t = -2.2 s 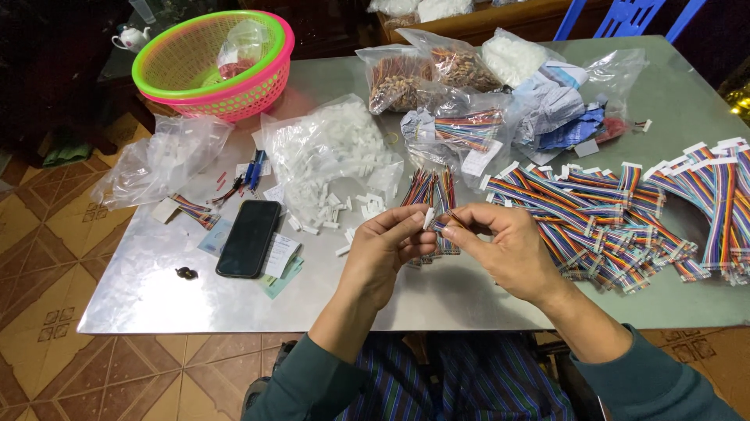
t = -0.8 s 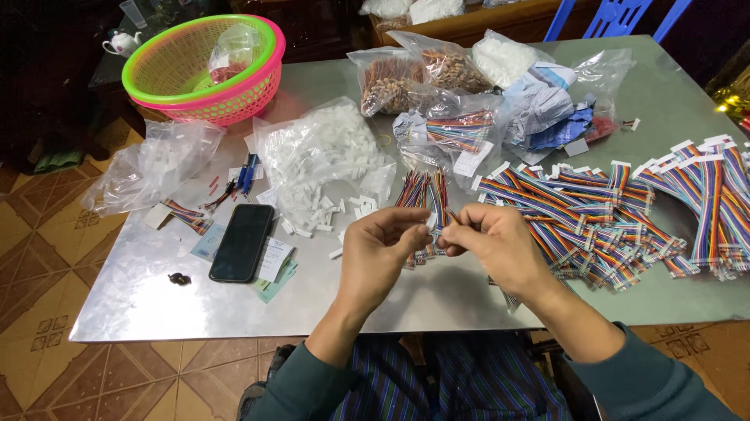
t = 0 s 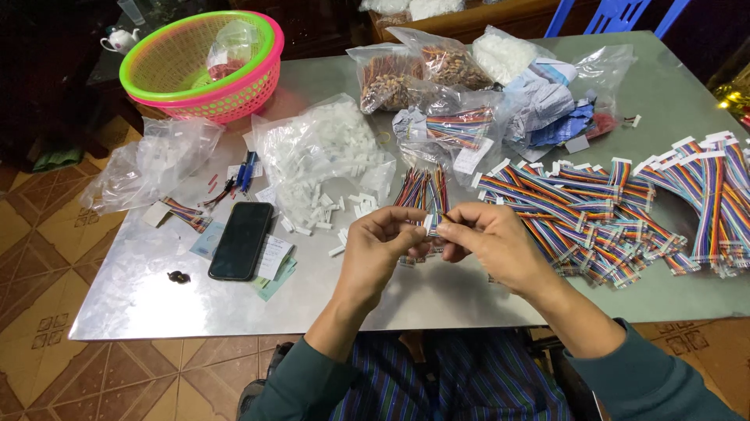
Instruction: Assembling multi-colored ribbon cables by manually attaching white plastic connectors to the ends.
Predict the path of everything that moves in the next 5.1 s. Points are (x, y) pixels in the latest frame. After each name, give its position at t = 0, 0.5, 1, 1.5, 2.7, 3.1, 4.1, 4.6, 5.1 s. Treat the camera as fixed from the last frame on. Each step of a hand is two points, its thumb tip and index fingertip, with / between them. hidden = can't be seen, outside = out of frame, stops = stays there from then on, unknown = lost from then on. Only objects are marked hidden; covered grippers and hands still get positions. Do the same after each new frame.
rainbow ribbon cable: (446, 220) (445, 225) (437, 226) (436, 230) (482, 249) (431, 201) (464, 242) (453, 294) (465, 281)
white plastic connector: (428, 221) (427, 221) (425, 219) (429, 223) hidden (423, 142) (455, 187) (442, 203) (429, 218)
left hand: (424, 232)/(425, 214) (423, 231)/(425, 215) (419, 217)/(424, 219) (424, 224)/(429, 236) (486, 291)/(472, 302) (450, 252)/(443, 261) (477, 303)/(466, 310) (446, 237)/(435, 234) (442, 230)/(428, 208)
right hand: (439, 228)/(438, 236) (435, 237)/(436, 240) (435, 232)/(431, 236) (430, 234)/(425, 243) (479, 199)/(480, 210) (432, 238)/(441, 241) (465, 203)/(467, 206) (428, 246)/(430, 250) (433, 228)/(431, 230)

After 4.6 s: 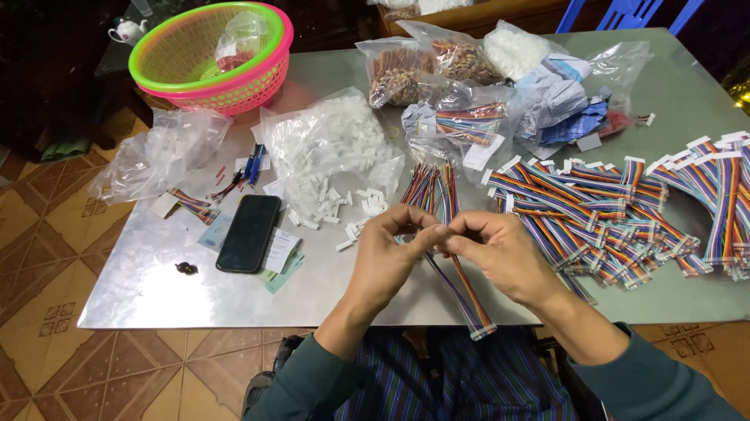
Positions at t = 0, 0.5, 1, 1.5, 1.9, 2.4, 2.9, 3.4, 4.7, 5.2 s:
rainbow ribbon cable: (462, 290) (474, 277) (484, 279) (483, 280) (486, 280) (486, 285) (471, 259) (449, 237) (560, 199) (560, 199)
white plastic connector: (452, 198) (439, 213) (426, 229) (429, 224) (432, 222) (438, 221) (435, 219) (436, 228) (504, 179) (504, 179)
rainbow ribbon cable: hidden hidden hidden hidden hidden hidden hidden hidden (427, 199) (474, 203)
left hand: (456, 233)/(445, 229) (453, 225)/(437, 203) (425, 222)/(428, 217) (425, 218)/(429, 213) (429, 218)/(432, 212) (438, 232)/(437, 213) (438, 231)/(436, 213) (437, 235)/(436, 218) (417, 230)/(415, 229) (444, 246)/(441, 237)
right hand: (438, 241)/(440, 246) (442, 223)/(441, 225) (448, 221)/(450, 221) (447, 229)/(447, 232) (449, 227)/(448, 229) (452, 228)/(451, 232) (444, 222)/(437, 231) (450, 226)/(443, 237) (432, 223)/(431, 224) (446, 203)/(455, 220)

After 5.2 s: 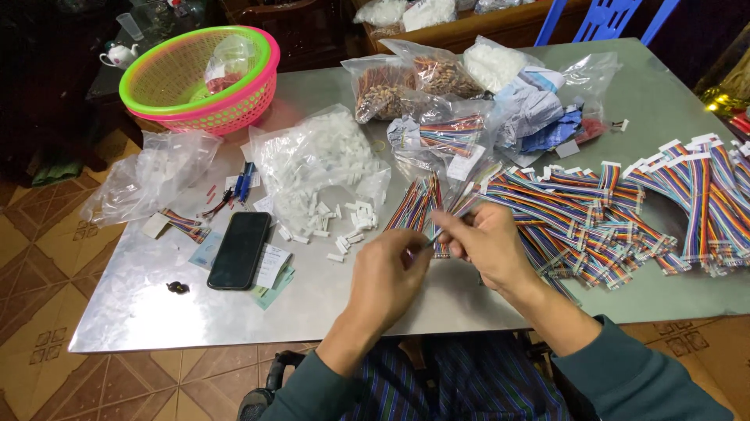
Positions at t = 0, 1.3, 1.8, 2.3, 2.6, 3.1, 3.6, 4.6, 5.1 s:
rainbow ribbon cable: (457, 210) (441, 199) (445, 202) (449, 215) (458, 242) (460, 263) (447, 289) (449, 305) (423, 252)
left hand: (430, 254)/(427, 246) (428, 253)/(423, 254) (430, 254)/(425, 255) (440, 267)/(434, 267) (448, 283)/(442, 283) (447, 277)/(438, 272) (425, 234)/(427, 241) (426, 253)/(415, 253) (412, 242)/(412, 250)
right hand: (430, 212)/(440, 228) (419, 238)/(425, 243) (419, 240)/(429, 240) (432, 225)/(440, 228) (444, 207)/(452, 214) (445, 212)/(454, 220) (422, 247)/(427, 251) (415, 269)/(415, 273) (420, 260)/(421, 266)

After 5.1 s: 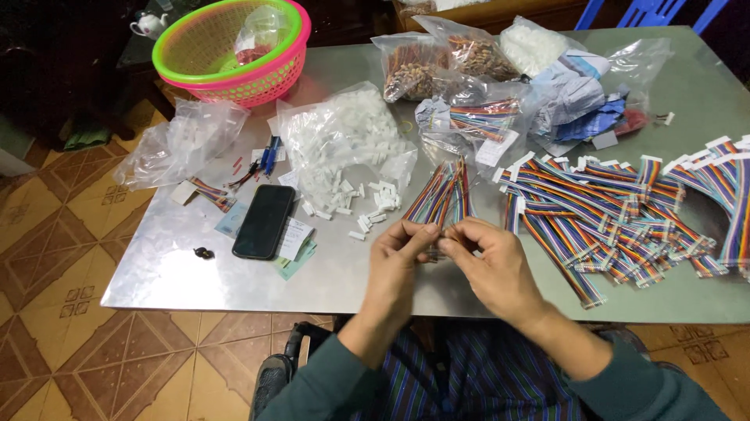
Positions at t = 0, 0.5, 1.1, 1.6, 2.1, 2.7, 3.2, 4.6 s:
rainbow ribbon cable: (446, 235) (470, 215) (470, 205) (461, 203) (461, 204) (465, 206) (470, 205) (462, 212)
white plastic connector: hidden hidden (411, 204) (441, 201) (442, 201) (445, 203) stops
left hand: (437, 224)/(435, 232) (365, 241)/(359, 229) (418, 212)/(411, 200) (436, 199)/(441, 191) (438, 201)/(442, 192) (440, 201)/(442, 193) (446, 211)/(448, 193) (438, 214)/(444, 197)
right hand: (444, 243)/(444, 248) (456, 224)/(458, 227) (458, 215)/(463, 225) (459, 210)/(458, 218) (457, 209)/(458, 218) (462, 211)/(467, 229) (465, 217)/(466, 229) (450, 225)/(452, 227)

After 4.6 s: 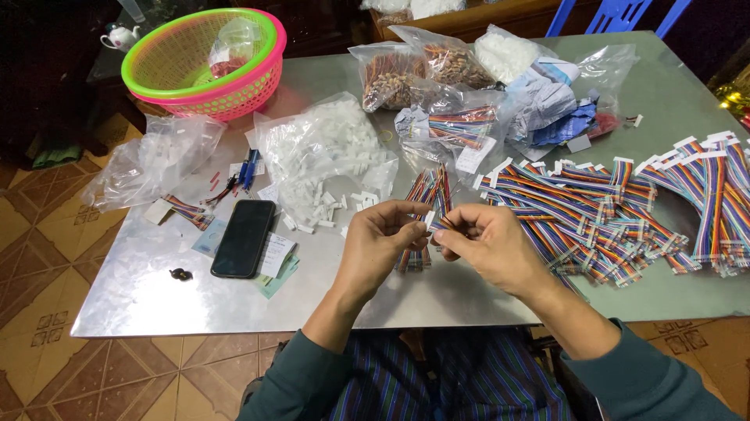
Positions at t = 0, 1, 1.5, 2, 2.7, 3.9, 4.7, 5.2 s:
rainbow ribbon cable: (446, 223) (441, 227) (443, 224) (438, 230) (453, 204) (484, 233) (466, 278) (467, 282)
white plastic connector: (429, 219) (432, 221) (430, 226) (432, 222) (447, 140) (491, 172) hidden hidden
left hand: (423, 226)/(428, 209) (424, 223)/(428, 236) (420, 216)/(425, 231) (420, 221)/(423, 236) (473, 261)/(468, 270) (489, 291)/(472, 302) (432, 221)/(432, 227) (437, 218)/(436, 221)
right hand: (435, 237)/(437, 239) (437, 232)/(430, 239) (435, 227)/(430, 232) (428, 241)/(426, 248) (453, 212)/(454, 214) (489, 186)/(494, 191) (440, 236)/(436, 238) (437, 232)/(435, 239)

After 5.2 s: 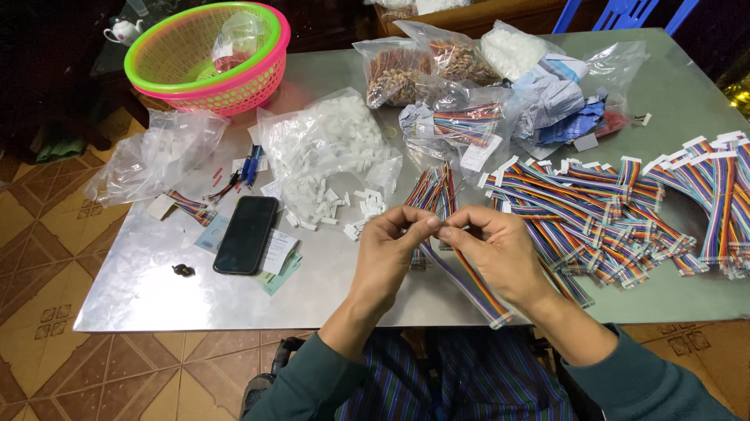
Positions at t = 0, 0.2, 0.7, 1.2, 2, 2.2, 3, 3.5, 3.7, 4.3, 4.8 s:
rainbow ribbon cable: (471, 282) (465, 278) (481, 276) (485, 280) (491, 286) (490, 289) (483, 281) stops
left hand: (441, 217)/(440, 220) (434, 217)/(431, 221) (426, 222)/(429, 219) (425, 217)/(430, 212) (440, 231)/(439, 212) (442, 232)/(440, 213) (434, 228)/(434, 212) stops
right hand: (441, 231)/(439, 238) (439, 229)/(434, 234) (449, 221)/(449, 222) (445, 226)/(445, 227) (454, 225)/(455, 232) (455, 227)/(455, 232) (450, 223)/(444, 238) (449, 224)/(440, 233) (448, 225)/(439, 236) (446, 221)/(437, 235) (443, 223)/(433, 231)

